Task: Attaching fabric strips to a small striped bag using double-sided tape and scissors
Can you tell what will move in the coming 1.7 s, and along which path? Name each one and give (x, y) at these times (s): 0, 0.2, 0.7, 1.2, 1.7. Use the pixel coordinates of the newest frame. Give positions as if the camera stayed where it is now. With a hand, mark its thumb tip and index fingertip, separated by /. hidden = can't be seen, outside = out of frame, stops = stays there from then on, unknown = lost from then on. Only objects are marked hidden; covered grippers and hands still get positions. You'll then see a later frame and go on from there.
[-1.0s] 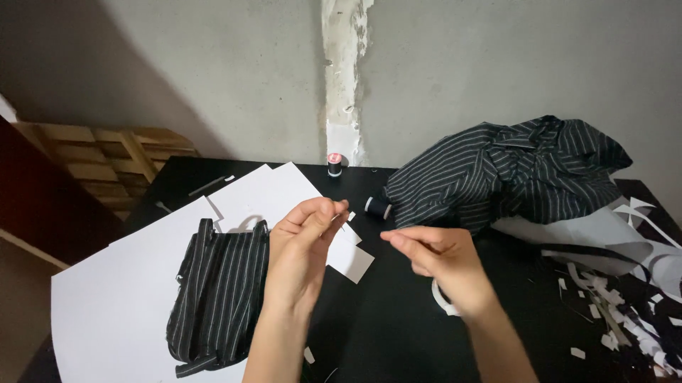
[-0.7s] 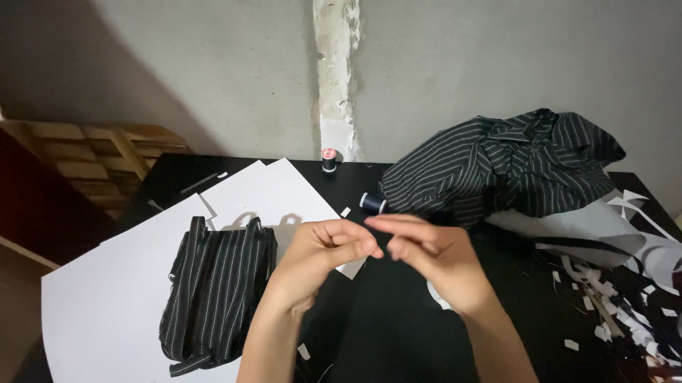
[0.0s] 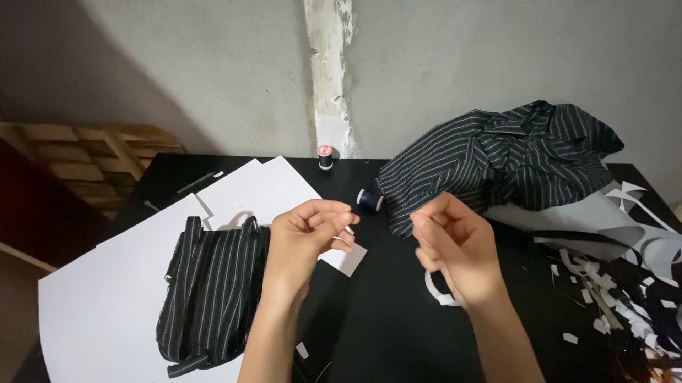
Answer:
thin black sewing thread: (382, 217) (391, 218) (404, 226) (414, 236) (417, 251)
left hand: (353, 217)/(352, 209) (369, 227)/(370, 215) (405, 241)/(404, 217) (415, 251)/(413, 236) (418, 261)/(417, 250)
right hand: (416, 222)/(415, 224) (417, 219)/(418, 218) (423, 232)/(425, 219) (417, 239)/(426, 242) (417, 253)/(427, 256)

